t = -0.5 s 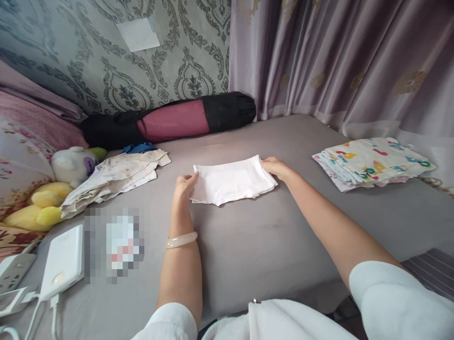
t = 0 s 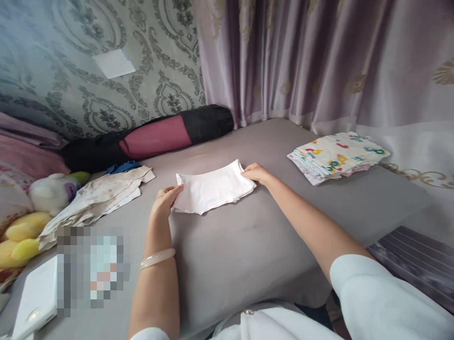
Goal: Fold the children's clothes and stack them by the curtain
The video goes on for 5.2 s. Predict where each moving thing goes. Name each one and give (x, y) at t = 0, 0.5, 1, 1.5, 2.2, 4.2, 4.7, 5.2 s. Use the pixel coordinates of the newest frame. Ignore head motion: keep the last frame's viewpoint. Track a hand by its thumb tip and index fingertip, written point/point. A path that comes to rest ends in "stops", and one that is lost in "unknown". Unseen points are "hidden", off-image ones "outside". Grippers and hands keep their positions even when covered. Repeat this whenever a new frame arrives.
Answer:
folded plain white garment: (213, 189) (246, 171) (308, 145) (345, 138) (341, 149) hidden hidden hidden
left hand: (186, 186)/(181, 190) (218, 166)/(210, 169) (283, 150)/(274, 154) (321, 145)/(313, 150) (321, 156)/(312, 162) (214, 193)/(215, 192) stops
right hand: (241, 176)/(241, 177) (277, 158)/(276, 159) (339, 129)/(337, 127) (377, 129)/(382, 112) (366, 145)/(371, 135) unknown

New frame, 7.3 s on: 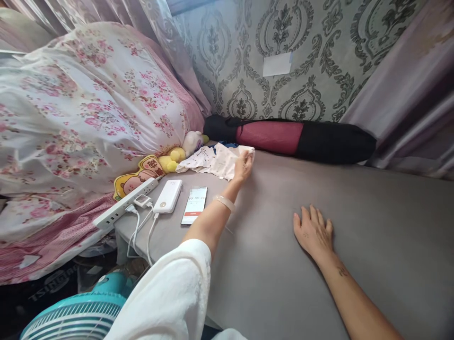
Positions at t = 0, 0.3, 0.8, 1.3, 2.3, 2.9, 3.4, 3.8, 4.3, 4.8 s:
pale printed long-sleeve child's shirt: hidden (253, 177) (268, 185) (341, 203) (329, 225) (307, 222) (314, 222) (339, 179) (339, 192) (342, 155)
right hand: (298, 216)/(303, 209) (301, 211)/(316, 196) (313, 207)/(315, 203) (381, 195)/(387, 195) (408, 235)/(389, 229) (326, 220)/(320, 216) (347, 216)/(343, 217) outside/(443, 166) outside outside

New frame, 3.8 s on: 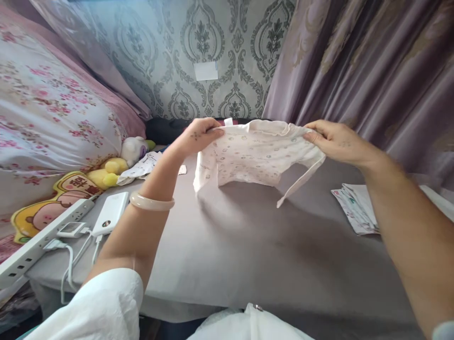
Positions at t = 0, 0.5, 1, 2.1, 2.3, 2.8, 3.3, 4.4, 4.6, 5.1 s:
pale printed long-sleeve child's shirt: (255, 154) (256, 162) (256, 138) (266, 175) (248, 205) (246, 219) (243, 207) (243, 198) stops
left hand: (224, 134)/(221, 137) (225, 119)/(220, 120) (222, 112)/(220, 109) (203, 114)/(201, 123) (213, 150)/(210, 155) (219, 175)/(219, 177) (220, 170)/(220, 171) (208, 178)/(202, 179) (207, 178)/(202, 179) (206, 176)/(198, 179)
right hand: (300, 136)/(297, 136) (305, 116)/(306, 119) (302, 112)/(301, 115) unknown

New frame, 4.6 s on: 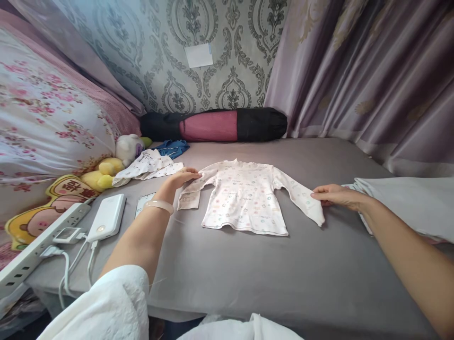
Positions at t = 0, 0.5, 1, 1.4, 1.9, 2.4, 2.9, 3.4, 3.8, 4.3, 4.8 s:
left hand: (205, 177)/(199, 177) (203, 175)/(195, 177) (196, 167)/(192, 168) (207, 180)/(206, 177) (206, 178)/(208, 181) (211, 203)/(204, 208) (211, 213)/(200, 222) (216, 207)/(214, 206) (240, 197)/(237, 188) (226, 197)/(218, 190) (243, 176)/(240, 171)
right hand: (308, 196)/(311, 199) (317, 181)/(318, 181) (322, 177)/(323, 178) (300, 181)/(296, 178) (284, 186)/(278, 186) (277, 211)/(284, 218) (277, 222)/(292, 229) (272, 209)/(276, 212) (246, 202)/(250, 189) (261, 197)/(271, 188) (247, 176)/(252, 169)

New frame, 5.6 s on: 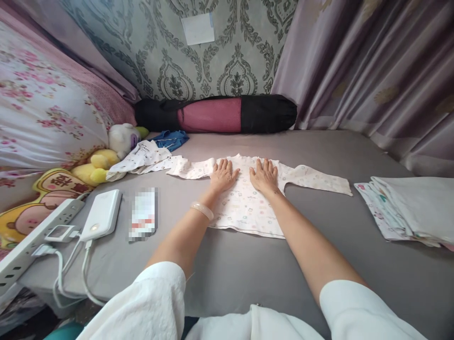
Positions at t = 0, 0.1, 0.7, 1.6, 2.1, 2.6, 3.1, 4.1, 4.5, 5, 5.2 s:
left hand: (238, 170)/(230, 162) (234, 173)/(228, 164) (234, 217)/(238, 210) (235, 231)/(231, 233) (248, 204)/(250, 202) (268, 190)/(269, 181) (277, 180)/(275, 168) (282, 182)/(279, 168) (274, 179)/(276, 168) (235, 162)/(236, 166) (232, 161)/(231, 163)
right hand: (252, 168)/(259, 160) (252, 168)/(258, 161) (242, 208)/(243, 192) (288, 235)/(274, 237) (320, 180)/(315, 179) (329, 182)/(337, 178) (321, 177)/(324, 175) unknown

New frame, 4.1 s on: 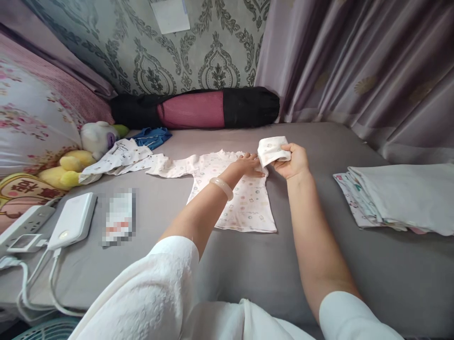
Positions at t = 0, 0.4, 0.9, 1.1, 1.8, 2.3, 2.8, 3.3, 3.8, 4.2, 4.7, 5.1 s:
left hand: (264, 176)/(263, 162) (257, 173)/(259, 163) (216, 158)/(218, 162) (214, 157)/(213, 159) (214, 164)/(220, 154) (213, 166)/(218, 155) (212, 168)/(215, 159) (214, 171)/(220, 170) (205, 163)/(209, 160) (206, 162)/(209, 158) (213, 168)/(218, 158) (220, 170)/(220, 166)

